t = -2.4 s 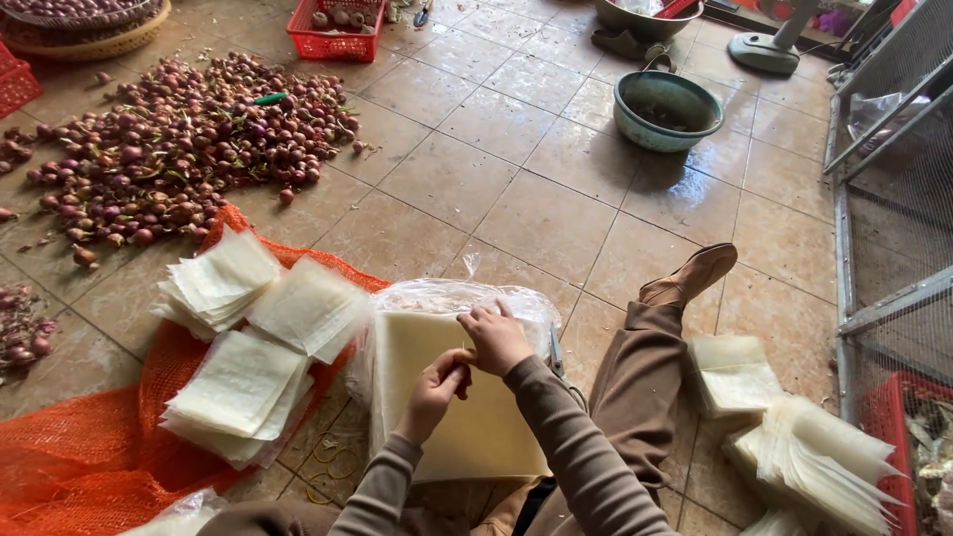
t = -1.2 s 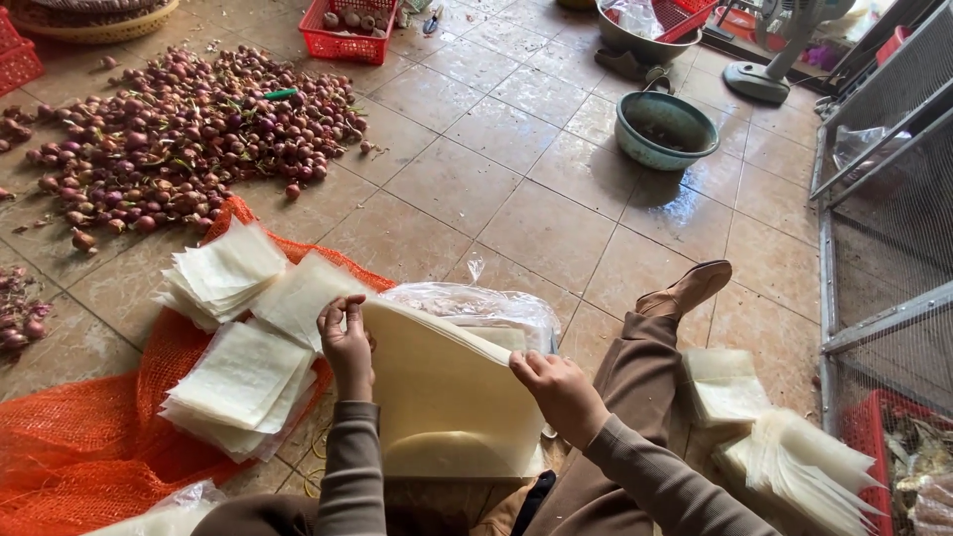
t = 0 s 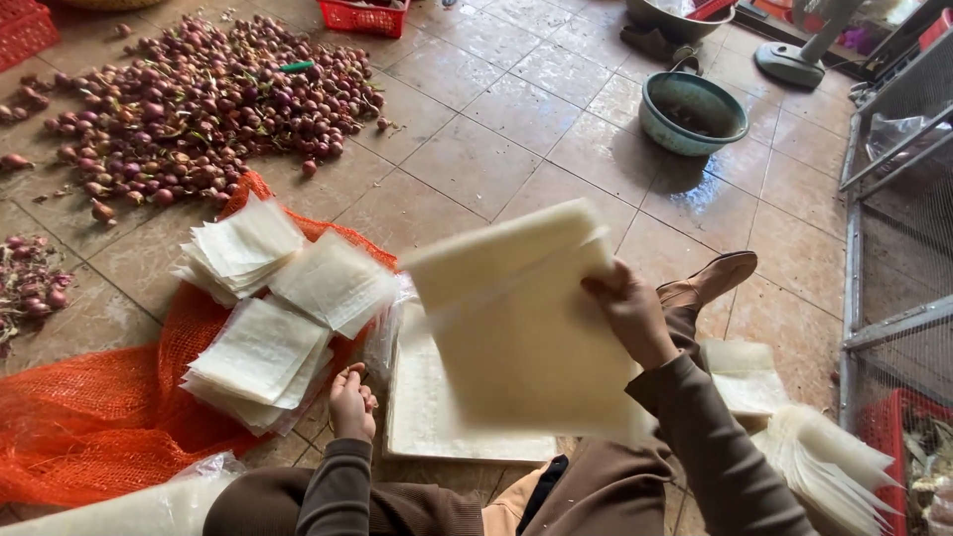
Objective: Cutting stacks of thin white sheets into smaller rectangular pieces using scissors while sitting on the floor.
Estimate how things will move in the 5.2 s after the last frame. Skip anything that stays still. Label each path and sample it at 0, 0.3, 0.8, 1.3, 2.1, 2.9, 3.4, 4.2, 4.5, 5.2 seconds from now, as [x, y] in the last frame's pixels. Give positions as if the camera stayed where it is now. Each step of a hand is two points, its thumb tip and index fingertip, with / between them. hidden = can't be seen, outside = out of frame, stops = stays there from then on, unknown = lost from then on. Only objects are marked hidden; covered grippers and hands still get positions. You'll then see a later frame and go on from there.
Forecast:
large metal scissors: [600, 368] [600, 368] [600, 368] [586, 368] [550, 401] [540, 419] [544, 437] [544, 417] [549, 397] [542, 402]
batch of large white sheets: [521, 325] [505, 329] [501, 343] stops
left hand: [352, 372]/[359, 366] [356, 378]/[362, 369] [375, 410]/[369, 414] [411, 398]/[399, 378] [429, 407]/[412, 379] [438, 399]/[428, 376] [430, 375]/[411, 346] [434, 375]/[413, 355] [443, 382]/[439, 350] [437, 385]/[433, 354]
right hand: [588, 293]/[588, 273] [561, 366]/[559, 369] [588, 426]/[600, 407] [571, 404]/[584, 384] [537, 460]/[541, 460] [511, 470]/[511, 472] [552, 475]/[518, 498] [521, 451]/[504, 474] [524, 431]/[505, 465] [552, 421]/[497, 464]

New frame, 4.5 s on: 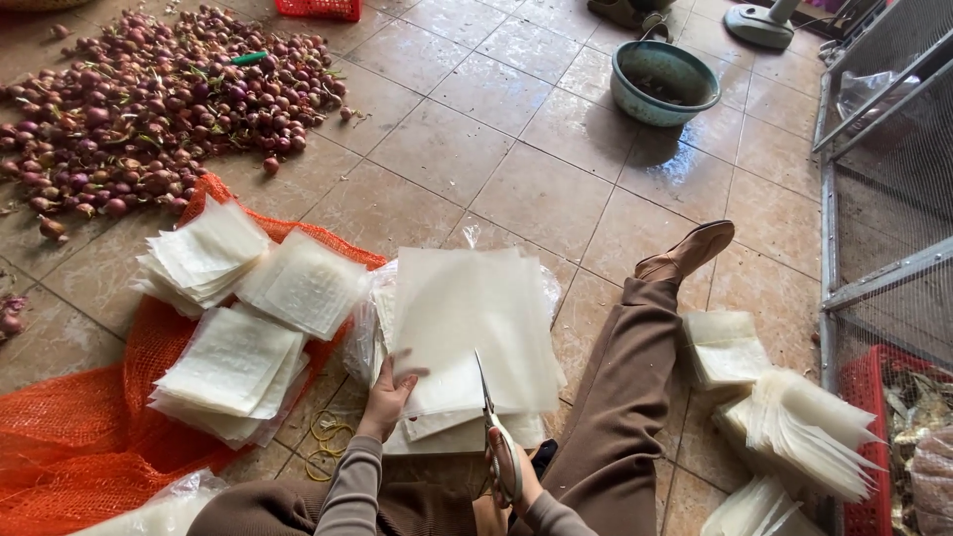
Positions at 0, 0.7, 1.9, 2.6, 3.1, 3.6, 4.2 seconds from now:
large metal scissors: [491, 418] [495, 420] [479, 326] [533, 318] [501, 432] [484, 425] [474, 403]
thin white sheets: [462, 331] [455, 337] [429, 344] [460, 314] [423, 307] [428, 313] [444, 341]
left hand: [417, 380]/[409, 347] [410, 384]/[404, 352] [410, 390]/[394, 366] [387, 377]/[403, 370] [372, 374]/[358, 345] [371, 377]/[359, 350] [385, 393]/[379, 358]
right hand: [502, 423]/[485, 458] [529, 410]/[477, 458] [486, 319]/[461, 334] [494, 326]/[494, 311] [518, 434]/[499, 419] [498, 457]/[482, 452] [482, 429]/[471, 439]

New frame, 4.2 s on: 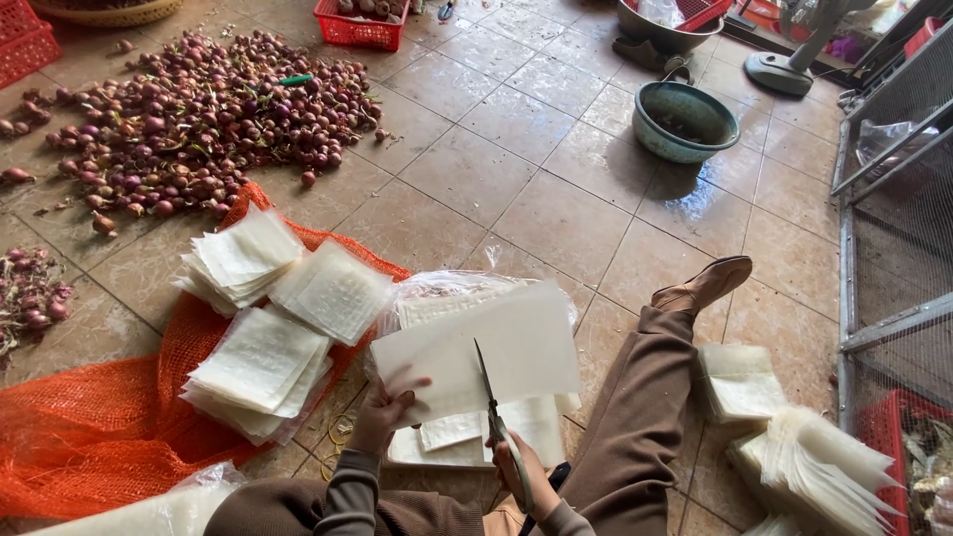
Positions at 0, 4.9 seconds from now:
large metal scissors: [494, 414] [510, 430]
thin white sheets: [469, 351] [172, 385]
white half-sheet strip: [529, 427] [512, 355]
left hand: [410, 396]/[407, 362] [429, 364]/[430, 349]
right hand: [500, 439]/[488, 451] [525, 460]/[498, 472]

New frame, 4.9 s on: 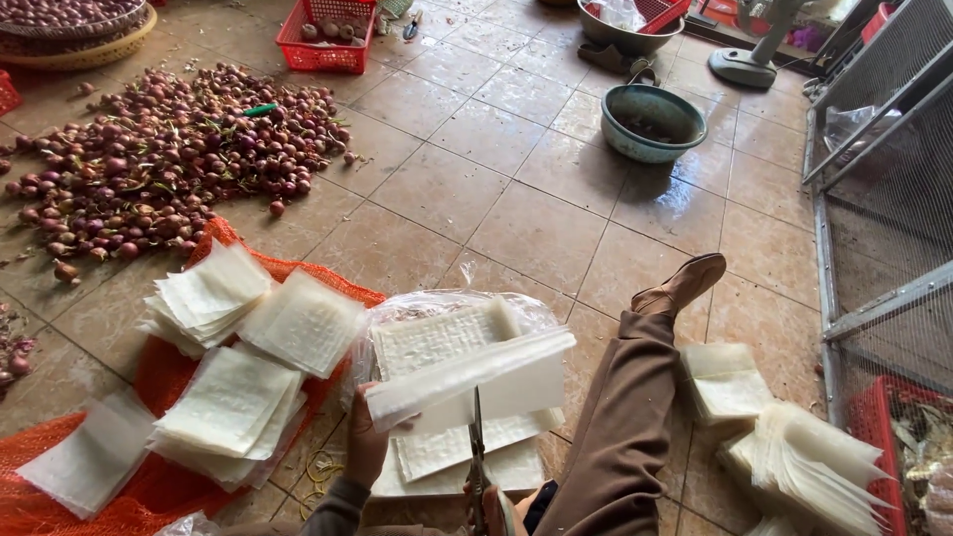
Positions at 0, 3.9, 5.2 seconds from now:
white half-sheet strip: [469, 380] [94, 447] [94, 447]
left hand: [384, 398]/[385, 381] [423, 424]/[402, 412] [422, 423]/[398, 406]

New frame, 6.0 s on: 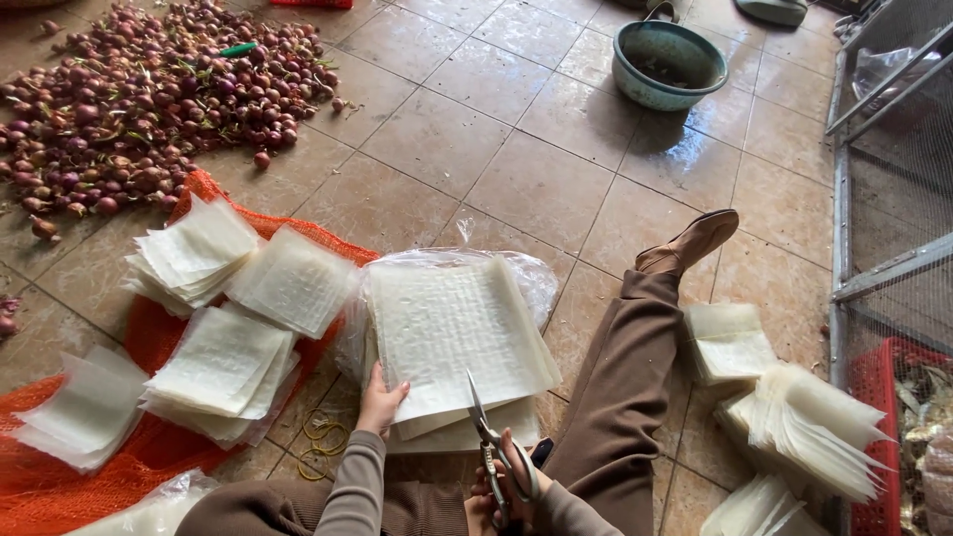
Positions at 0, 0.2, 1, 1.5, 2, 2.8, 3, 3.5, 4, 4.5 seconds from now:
large metal scissors: [487, 432] [486, 433] [491, 406] [479, 385] [469, 345] [511, 319] [506, 350] [457, 416] stops
thin white sheets: [454, 335] [452, 333] [461, 343] [446, 353] [417, 357] [441, 322] [425, 324] [410, 343] [406, 343] [417, 359]
left hand: [406, 387]/[386, 357] [406, 387]/[383, 359] [417, 398]/[399, 368] [409, 405]/[397, 375] [399, 408]/[390, 381] [376, 409]/[375, 394] [373, 386]/[359, 374] [336, 389]/[328, 361] [340, 388]/[334, 361] [366, 400]/[362, 367]
right hand: [516, 425]/[480, 477] [504, 429]/[487, 475] [503, 404]/[483, 434] [492, 379]/[475, 421] [476, 334]/[449, 348] [471, 330]/[476, 312] [470, 374]/[476, 364] [463, 452]/[457, 450] [458, 448]/[453, 457] [454, 434]/[456, 447]

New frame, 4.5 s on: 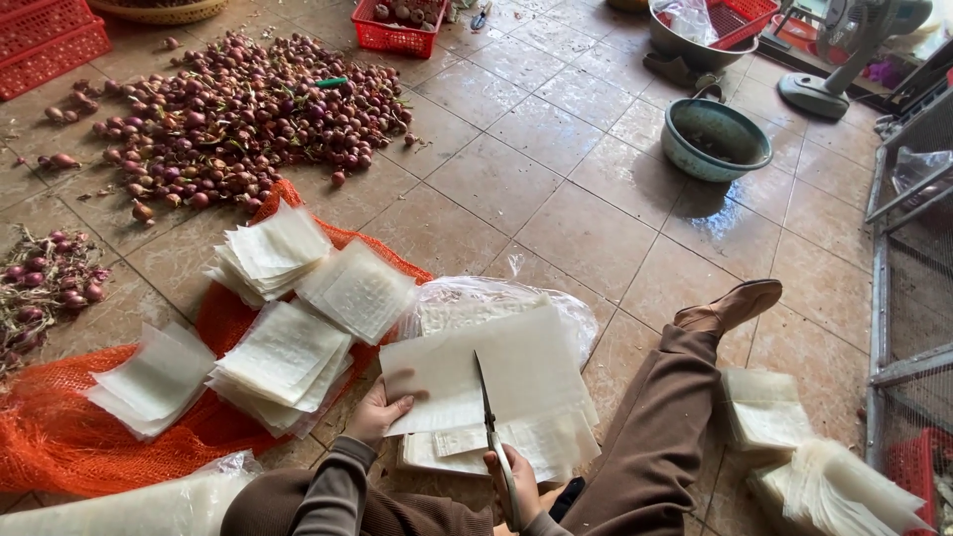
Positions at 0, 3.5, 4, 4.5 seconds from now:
large metal scissors: [491, 426] hidden hidden [511, 427]
thin white sheets: [469, 369] [171, 364] stops
white half-sheet strip: [548, 439] [548, 372] [533, 355] [524, 373]
left hand: [412, 402]/[413, 371] [507, 334]/[505, 313] [434, 365]/[433, 350] [436, 380]/[436, 364]

